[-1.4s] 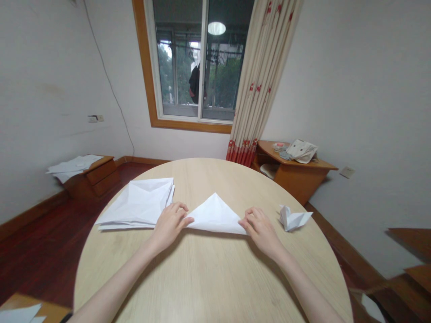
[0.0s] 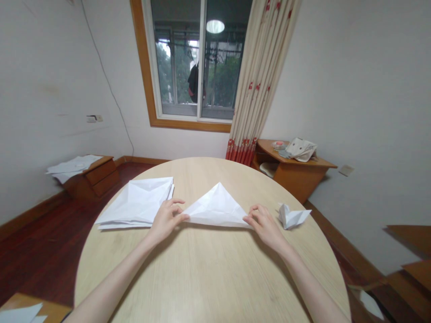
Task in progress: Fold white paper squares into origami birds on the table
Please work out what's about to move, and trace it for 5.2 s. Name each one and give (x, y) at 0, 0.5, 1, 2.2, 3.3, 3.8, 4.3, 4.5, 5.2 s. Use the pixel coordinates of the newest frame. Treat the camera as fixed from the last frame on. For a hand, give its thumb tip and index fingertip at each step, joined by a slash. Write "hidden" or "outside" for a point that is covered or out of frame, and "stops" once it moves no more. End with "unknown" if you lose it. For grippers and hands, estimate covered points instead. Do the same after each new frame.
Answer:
white paper square: (218, 208) (215, 212) (212, 213) (211, 224) (211, 222) (206, 219) (208, 220) (207, 219) (210, 223)
left hand: (188, 214)/(183, 219) (190, 215)/(183, 222) (195, 217)/(187, 206) (207, 236)/(212, 219) (204, 232)/(210, 221) (201, 234)/(215, 225) (209, 240)/(217, 228) (210, 241)/(216, 229) (207, 235)/(211, 225)
right hand: (245, 215)/(249, 223) (240, 218)/(243, 222) (232, 219)/(231, 214) (226, 228)/(217, 223) (223, 234)/(217, 226) (233, 233)/(232, 228) (237, 233)/(242, 237) (240, 230)/(242, 232) (221, 231)/(215, 220)

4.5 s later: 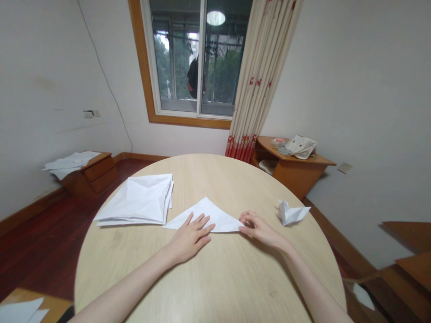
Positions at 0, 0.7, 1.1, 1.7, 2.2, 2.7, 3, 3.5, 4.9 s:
left hand: (210, 238)/(216, 226) (207, 232)/(211, 222) (207, 232)/(209, 220) (203, 231)/(204, 214) (193, 231)/(193, 211) (181, 236)/(181, 209) (175, 238)/(177, 207) (174, 239)/(178, 207) (203, 232)/(199, 211)
right hand: (240, 227)/(242, 229) (220, 228)/(214, 217) (216, 230)/(215, 214) (218, 229)/(221, 211) (230, 227)/(229, 209) (241, 227)/(244, 206) (246, 227)/(245, 208) (247, 228)/(242, 207) (223, 226)/(223, 214)

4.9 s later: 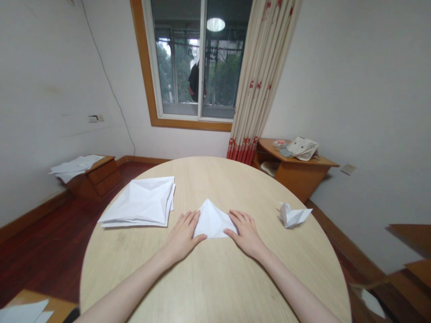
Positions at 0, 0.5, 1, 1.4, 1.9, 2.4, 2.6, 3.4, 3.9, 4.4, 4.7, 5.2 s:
white paper square: (212, 223) (213, 222) (213, 220) (213, 217) (213, 222) (214, 238) (213, 243) (212, 244) (218, 236) stops
left hand: (205, 234)/(201, 213) (204, 234)/(201, 212) (204, 233)/(203, 209) (202, 232)/(203, 204) (193, 214)/(194, 197) (200, 220)/(202, 221) (201, 225)/(203, 224) (210, 251)/(212, 232) (203, 235)/(209, 234) (207, 243)/(212, 229) (203, 275)/(210, 229) (204, 250)/(208, 244)
right hand: (225, 228)/(225, 216) (225, 227)/(225, 214) (226, 228)/(225, 212) (227, 226)/(225, 211) (238, 220)/(229, 222) (229, 230)/(228, 230) (226, 238)/(223, 229) (228, 241)/(222, 237) (231, 239)/(229, 244) (230, 242)/(226, 242) (233, 263)/(223, 234) (232, 253)/(227, 244)

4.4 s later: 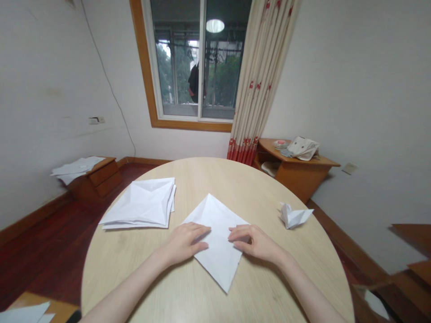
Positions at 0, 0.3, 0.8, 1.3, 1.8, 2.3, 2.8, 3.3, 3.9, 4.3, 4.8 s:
white paper square: (217, 238) (216, 236) (217, 235) (215, 223) (217, 223) (216, 218) stops
left hand: (208, 245)/(213, 231) (204, 277)/(211, 230) (205, 252)/(209, 246) (204, 236)/(207, 237) (202, 232)/(201, 221) (201, 223)/(200, 207) (204, 227)/(209, 210) (206, 231)/(212, 216) (214, 243)/(216, 226) stops
right hand: (231, 243)/(227, 243) (234, 265)/(224, 235) (233, 255)/(228, 246) (235, 238)/(229, 238) (236, 222)/(234, 230) (233, 223)/(231, 209) (227, 228)/(224, 208) (224, 233)/(218, 213) (219, 237)/(216, 221) (219, 238)/(215, 221) (217, 240)/(214, 222)

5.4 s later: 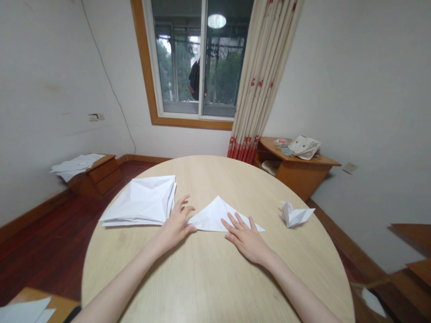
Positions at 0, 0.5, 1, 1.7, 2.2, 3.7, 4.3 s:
left hand: (194, 225)/(196, 212) (188, 230)/(187, 226) (200, 225)/(206, 214) (214, 246)/(217, 229) (214, 248)/(215, 229) (200, 227)/(203, 215) (197, 226)/(202, 206)

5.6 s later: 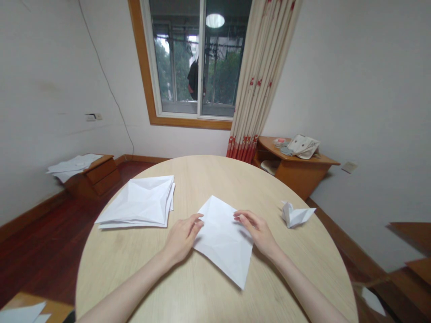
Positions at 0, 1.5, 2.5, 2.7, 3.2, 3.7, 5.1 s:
white paper square: (223, 238) (216, 222) (221, 222) (222, 221) (223, 222) (222, 221) (214, 225)
left hand: (200, 222)/(203, 218) (217, 260)/(211, 249) (211, 244)/(213, 247) (211, 245)/(212, 249) (208, 241)/(207, 248) (208, 242)/(207, 247) (213, 255)/(221, 245)
right hand: (240, 216)/(234, 217) (225, 241)/(219, 223) (242, 256)/(228, 244) (241, 251)/(236, 250) (243, 234)/(240, 231) (241, 218)/(246, 225) (227, 225)/(232, 204)

